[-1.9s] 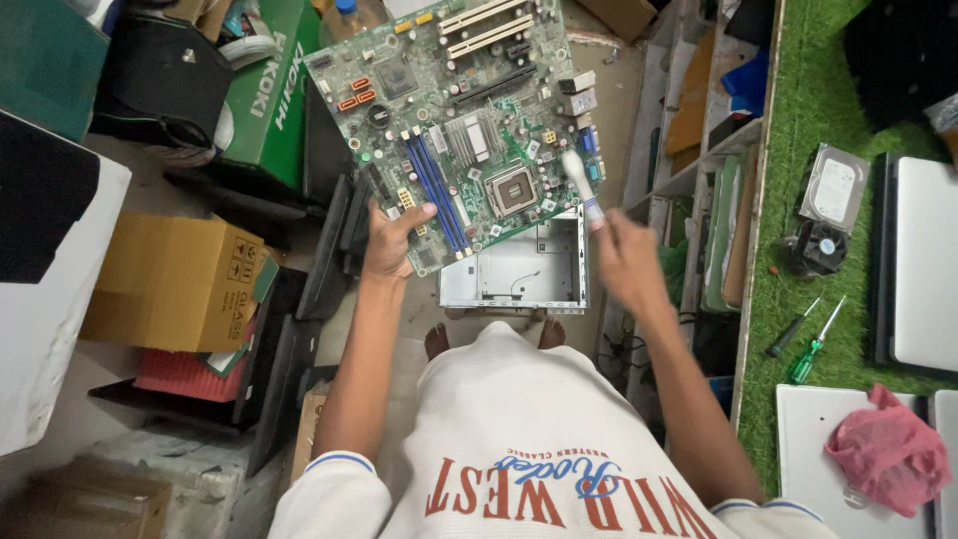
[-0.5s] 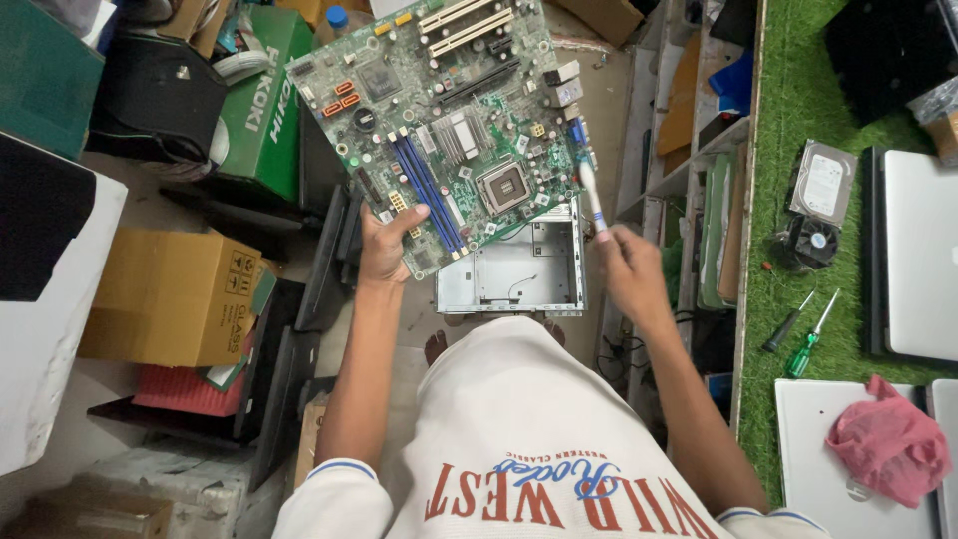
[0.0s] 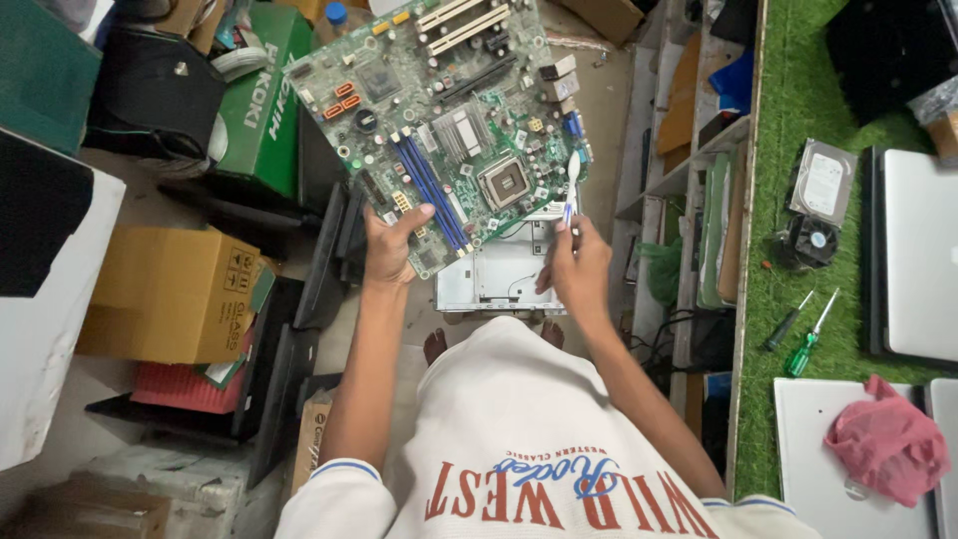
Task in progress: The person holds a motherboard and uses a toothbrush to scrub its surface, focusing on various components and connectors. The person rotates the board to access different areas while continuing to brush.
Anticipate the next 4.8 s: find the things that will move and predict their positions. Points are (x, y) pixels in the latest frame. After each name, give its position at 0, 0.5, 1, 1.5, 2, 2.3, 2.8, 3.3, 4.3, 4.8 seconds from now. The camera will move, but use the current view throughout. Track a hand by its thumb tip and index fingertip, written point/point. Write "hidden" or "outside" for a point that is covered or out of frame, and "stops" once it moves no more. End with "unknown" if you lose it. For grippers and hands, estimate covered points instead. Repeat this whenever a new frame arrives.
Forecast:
green motherboard: (442, 117) (443, 118) (444, 118) (444, 119) (452, 126) (442, 119) (443, 123) (441, 124) (450, 127) (460, 129)
white and blue toothbrush: (567, 214) (556, 220) (558, 219) (555, 211) (586, 249) (598, 233) (597, 239) (623, 235) (632, 195) (631, 191)
right hand: (561, 223)/(551, 234) (549, 223)/(539, 231) (549, 216)/(542, 223) (547, 209)/(541, 217) (583, 251)/(575, 254) (599, 242)/(590, 250) (596, 242)/(590, 246) (623, 233)/(617, 235) (626, 198)/(636, 201) (629, 200)/(638, 193)

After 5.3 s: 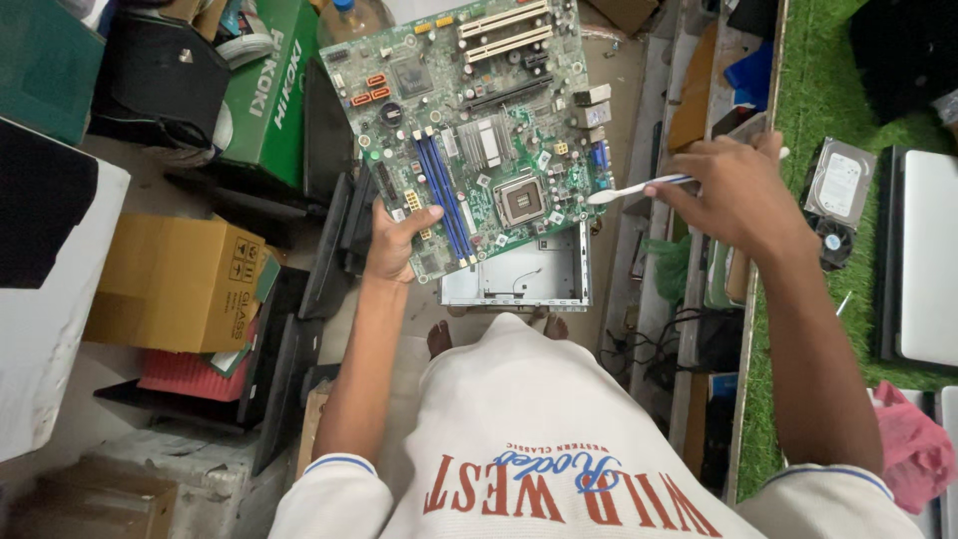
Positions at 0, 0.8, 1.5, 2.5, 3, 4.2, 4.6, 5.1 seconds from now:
green motherboard: (467, 126) (461, 120) (452, 113) (461, 110) (448, 97) (454, 91) (472, 94) (477, 92)
white and blue toothbrush: (660, 183) (625, 243) (555, 272) (539, 273) (542, 280) (557, 246) (552, 239) (545, 237)
left hand: (439, 212)/(432, 179) (436, 208)/(428, 176) (436, 205)/(424, 171) (440, 204)/(427, 170) (434, 194)/(421, 160) (441, 183)/(429, 152) (447, 184)/(440, 151) (449, 183)/(442, 148)
right hand: (651, 193)/(672, 174) (623, 247)/(621, 238) (559, 279)/(555, 270) (543, 287)/(541, 273) (548, 293)/(546, 278) (582, 265)/(562, 241) (587, 250)/(559, 233) (562, 242)/(574, 230)

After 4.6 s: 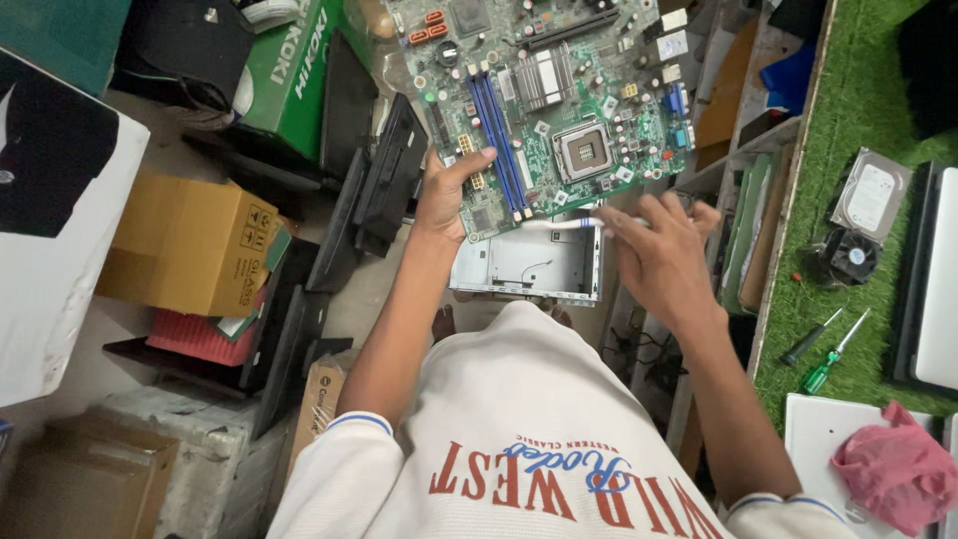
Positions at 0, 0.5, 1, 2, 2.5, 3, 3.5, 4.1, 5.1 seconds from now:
white and blue toothbrush: (590, 222) (583, 218) (577, 221) (586, 231) (588, 227) (592, 218) (587, 240) (628, 219) (623, 220)
right hand: (624, 235)/(598, 215) (600, 225)/(614, 213) (593, 227)/(612, 219) (594, 235)/(611, 225) (597, 236)/(611, 228) (607, 231)/(623, 227) (600, 246)/(612, 236) (633, 228)/(647, 222) (629, 231)/(646, 227)

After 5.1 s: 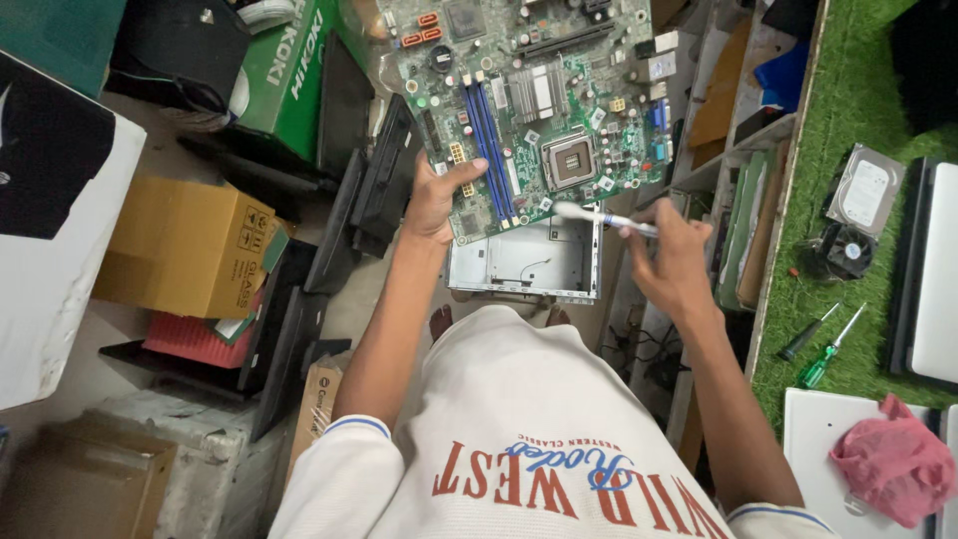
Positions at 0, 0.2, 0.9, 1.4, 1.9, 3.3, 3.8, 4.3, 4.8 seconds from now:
green motherboard: (519, 75) (521, 80) (524, 80) (527, 76) (524, 80) (524, 70) (521, 64) (517, 60) (515, 40)
white and blue toothbrush: (618, 222) (624, 227) (623, 235) (601, 221) (576, 231) (554, 233) (567, 261) (560, 274) (563, 274)
left hand: (485, 166)/(478, 130) (484, 168)/(476, 133) (483, 168)/(480, 133) (486, 165)/(477, 127) (487, 166)/(482, 132) (486, 163)/(479, 129) (485, 160)/(476, 127) (488, 154)/(480, 123) (496, 147)/(483, 113)
right hand: (624, 232)/(642, 228) (629, 236)/(647, 234) (628, 243)/(649, 239) (614, 231)/(633, 226) (587, 236)/(605, 231) (572, 243)/(576, 233) (579, 271)/(580, 259) (561, 281)/(572, 278) (562, 281)/(571, 283)

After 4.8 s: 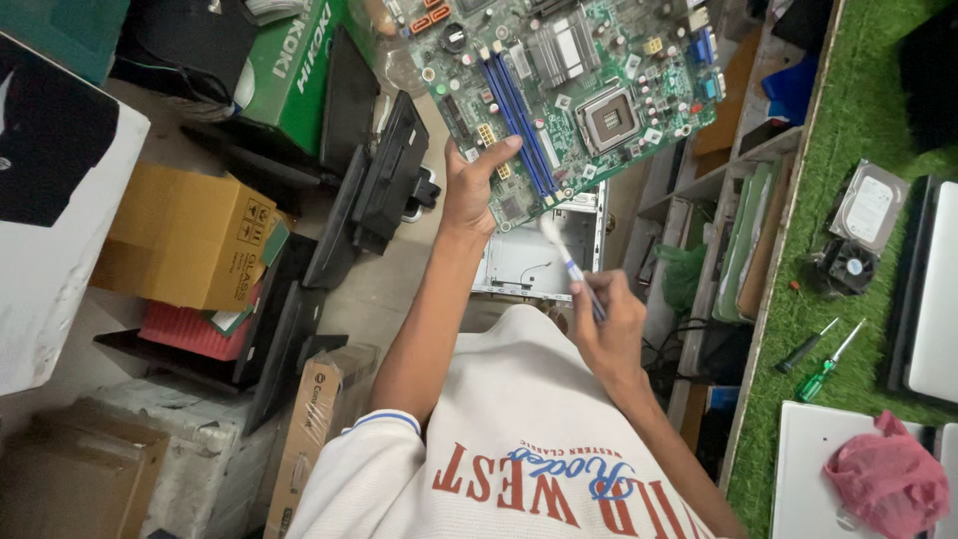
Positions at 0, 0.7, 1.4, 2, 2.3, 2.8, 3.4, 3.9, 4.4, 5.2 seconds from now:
green motherboard: (539, 37) (535, 35) (538, 36) (534, 38) (533, 39) (531, 41) (540, 49) (571, 80) (592, 166) (537, 159)
white and blue toothbrush: (576, 274) (562, 272) (551, 277) (632, 236) (619, 244) (644, 242) (632, 240) (698, 194) (767, 145) (732, 215)
left hand: (515, 144)/(503, 110) (514, 141)/(500, 106) (516, 139)/(502, 105) (510, 142)/(498, 106) (511, 143)/(499, 106) (506, 141)/(496, 105) (512, 151)/(504, 116) (537, 178)/(529, 145) (406, 144)/(491, 137) (462, 162)/(469, 127)
right hand: (575, 281)/(584, 283) (566, 280)/(577, 281) (558, 283)/(571, 288) (631, 244)/(638, 249) (620, 251)/(630, 256) (642, 246)/(652, 253) (632, 243)/(641, 241) (670, 173)/(651, 174) (714, 158)/(710, 131) (732, 214)/(729, 222)

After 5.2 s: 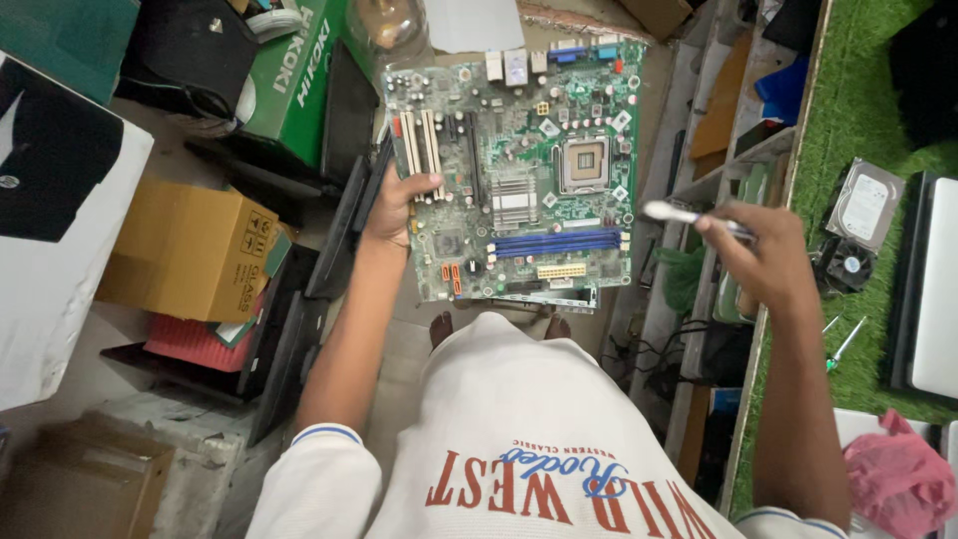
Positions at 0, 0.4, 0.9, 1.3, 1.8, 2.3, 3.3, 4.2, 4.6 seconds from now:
green motherboard: (512, 174) (495, 162) (509, 160) (541, 180) (546, 141) (515, 89) (487, 80) stops
white and blue toothbrush: (707, 222) (695, 269) (767, 201) (677, 147) (683, 130) (695, 175) (687, 199) (667, 213) (656, 222)
left hand: (437, 180)/(443, 144) (422, 170)/(428, 132) (437, 163)/(437, 127) (452, 161)/(473, 147) (521, 258)/(530, 215) (506, 208)/(513, 180) (497, 204)/(490, 163) stops
right hand: (706, 221)/(705, 228) (694, 274)/(706, 266) (741, 195)/(702, 221) (638, 167)/(625, 147) (645, 144)/(626, 130) (698, 172)/(682, 194) (689, 201)/(701, 198) (668, 219)/(678, 215) (658, 224)/(667, 216)

